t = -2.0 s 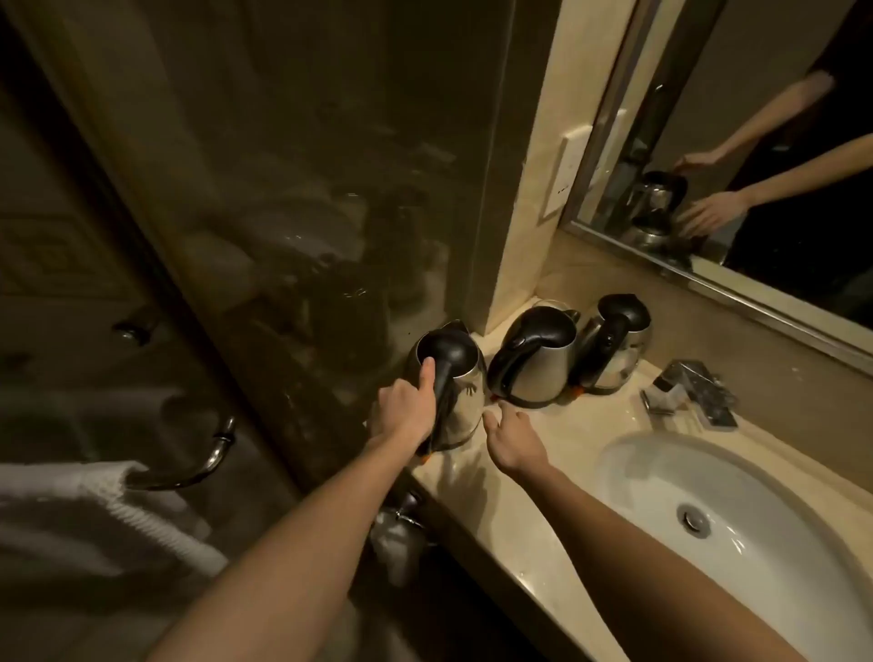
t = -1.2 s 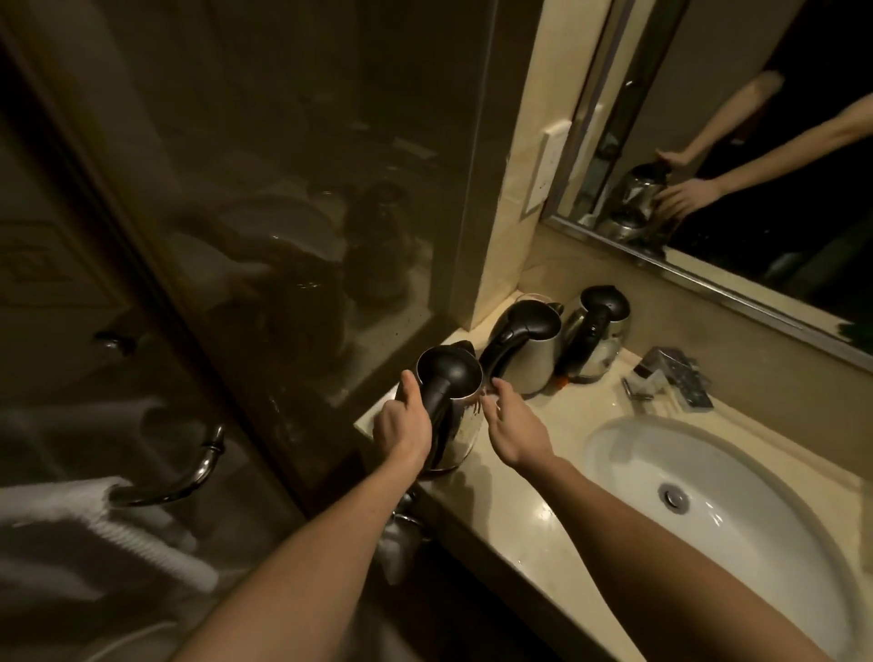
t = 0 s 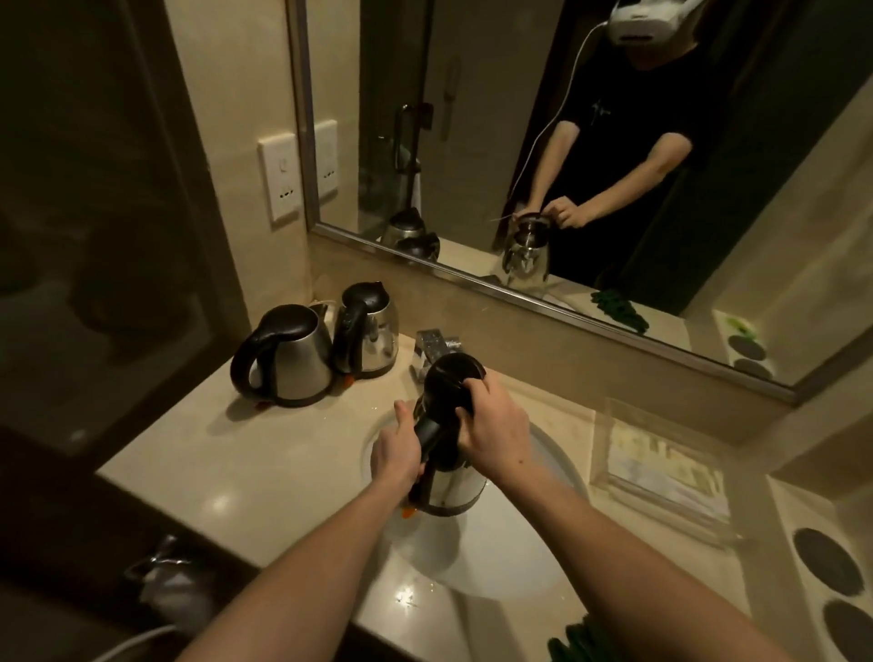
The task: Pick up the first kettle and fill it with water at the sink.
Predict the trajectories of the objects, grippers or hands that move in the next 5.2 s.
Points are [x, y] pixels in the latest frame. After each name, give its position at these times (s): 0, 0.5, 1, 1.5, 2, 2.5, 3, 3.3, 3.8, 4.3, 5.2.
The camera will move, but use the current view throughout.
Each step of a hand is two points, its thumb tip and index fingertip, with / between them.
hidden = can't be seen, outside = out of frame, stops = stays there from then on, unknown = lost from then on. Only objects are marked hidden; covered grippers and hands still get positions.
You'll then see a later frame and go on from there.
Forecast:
steel electric kettle with black lid and handle: [449, 444] [444, 439] [448, 440] [448, 436] [443, 424] [443, 424] [444, 426] stops
left hand: [401, 398]/[417, 432] [402, 392]/[421, 427] [400, 401]/[416, 440] [396, 399]/[418, 439] [383, 399]/[401, 425] [391, 392]/[405, 414] [395, 394]/[408, 429] [391, 398]/[402, 429] [397, 395]/[409, 430] [399, 396]/[410, 419] [396, 400]/[406, 427]
right hand: [456, 406]/[461, 383] [452, 404]/[452, 381] [492, 369]/[471, 392] [473, 373]/[454, 389] [463, 352]/[456, 356] [467, 344]/[459, 360] [464, 352]/[455, 374] [461, 350]/[449, 373] [471, 367]/[449, 392] stops

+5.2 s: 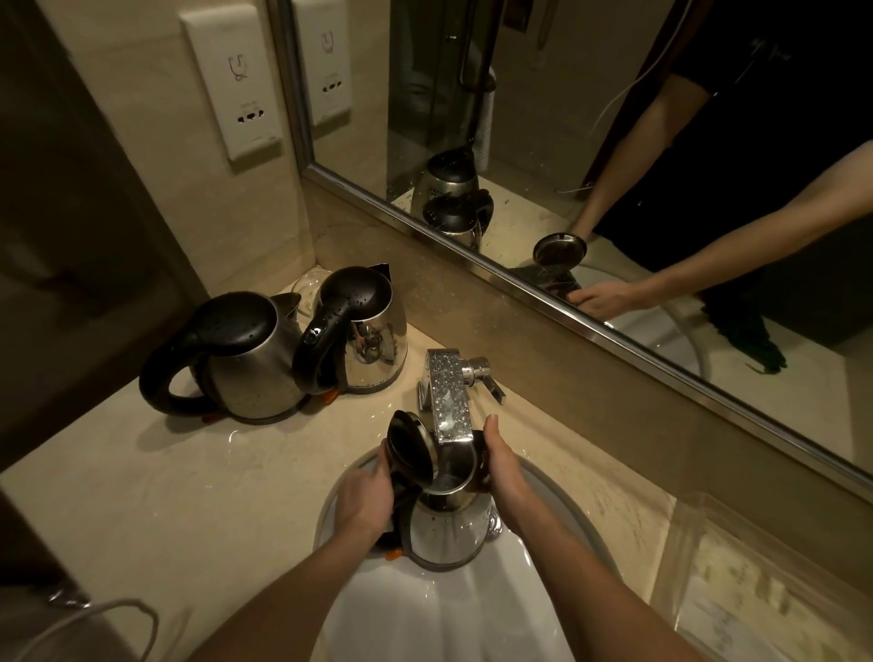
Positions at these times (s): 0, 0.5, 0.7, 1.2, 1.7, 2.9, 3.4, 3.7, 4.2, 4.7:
right hand: [491, 417]/[454, 443] [490, 419]/[457, 440] [491, 420]/[458, 441] [491, 419]/[459, 438] [492, 425]/[454, 449] [502, 418]/[475, 420] [502, 417]/[460, 442] [492, 421]/[461, 444] [492, 424]/[462, 436] [491, 418]/[461, 435]

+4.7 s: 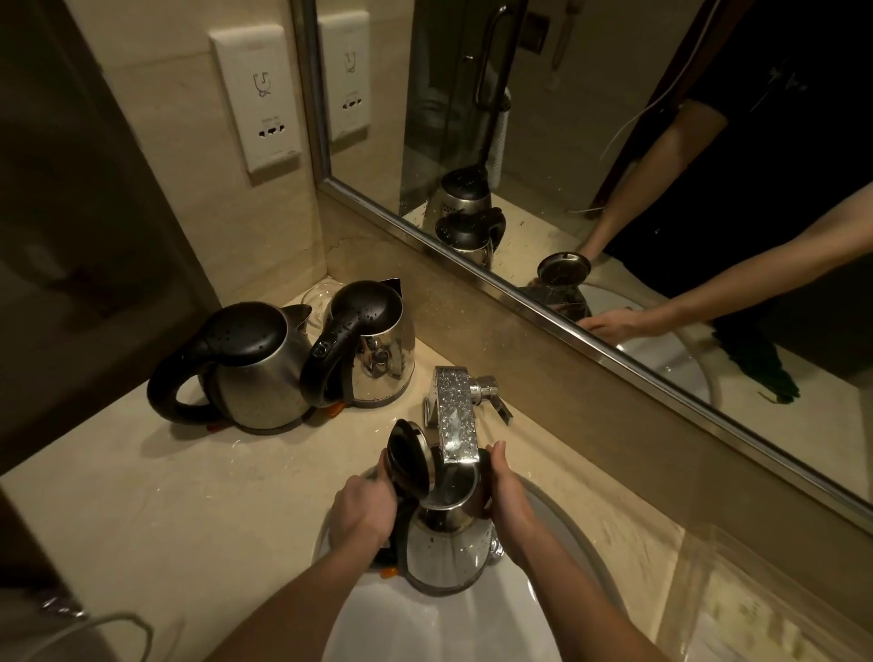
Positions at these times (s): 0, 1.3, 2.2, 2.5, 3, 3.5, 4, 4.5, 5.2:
left hand: [378, 459]/[385, 500] [379, 464]/[390, 497] [380, 459]/[389, 500] [379, 464]/[388, 501] [380, 464]/[393, 500] [378, 467]/[387, 501] [375, 446]/[390, 492] [349, 445]/[380, 483] [342, 447]/[382, 485]

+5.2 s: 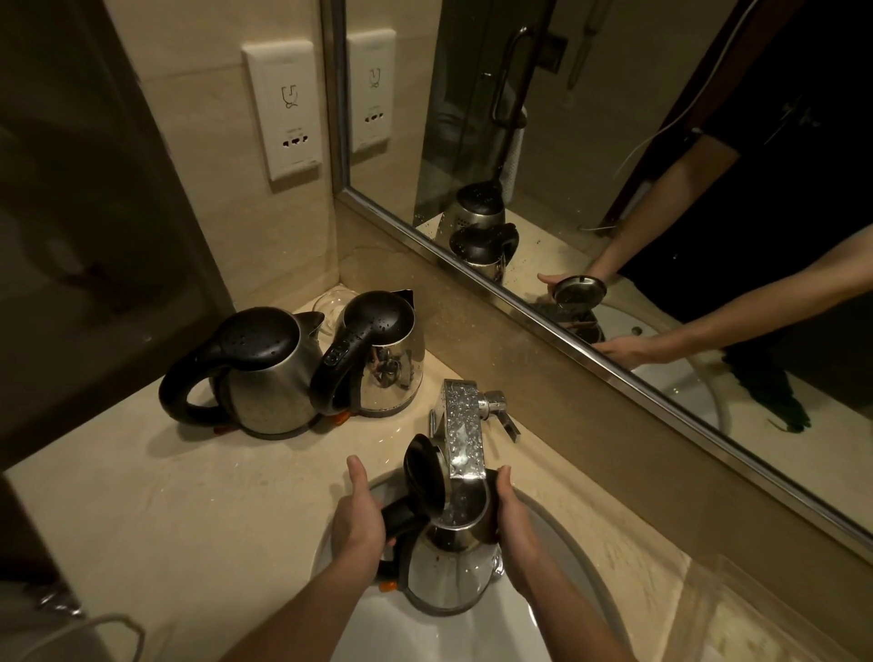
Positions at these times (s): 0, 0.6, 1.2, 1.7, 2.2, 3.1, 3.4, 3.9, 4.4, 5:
left hand: [349, 457]/[385, 497] [359, 456]/[380, 503] [362, 457]/[383, 508] stops
right hand: [503, 469]/[467, 483] [506, 472]/[469, 485] [505, 468]/[472, 482] [504, 472]/[471, 483] [507, 474]/[468, 485] [499, 460]/[485, 469] [497, 475]/[495, 464] [491, 470]/[484, 463] stops

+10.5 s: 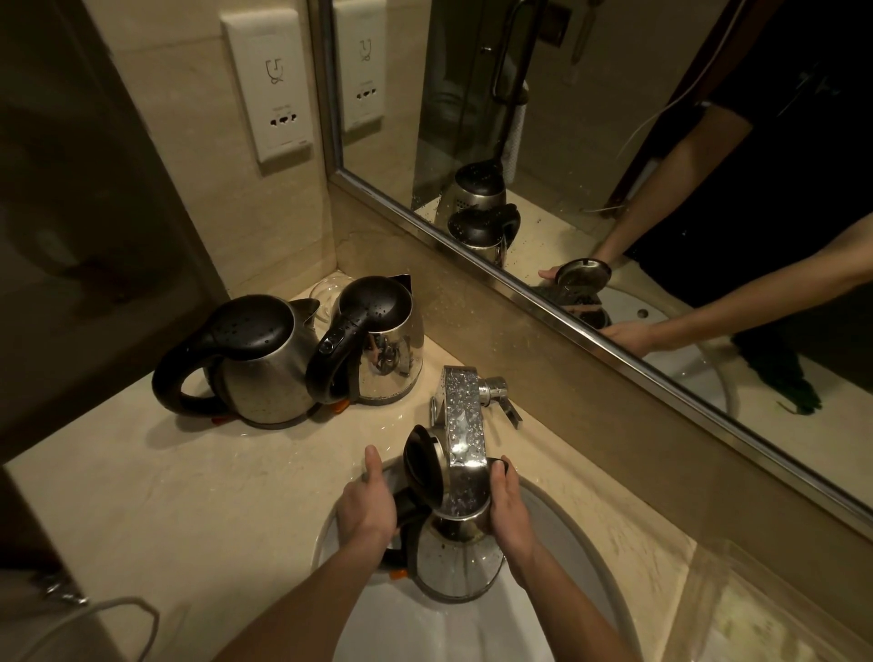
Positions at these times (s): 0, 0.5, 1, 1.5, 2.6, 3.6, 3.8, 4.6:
right hand: [495, 460]/[496, 449] [496, 459]/[501, 450] [497, 461]/[502, 452] [498, 461]/[496, 451] [497, 460]/[489, 452] [529, 451]/[514, 450] [546, 434]/[527, 427] [521, 425]/[509, 415]

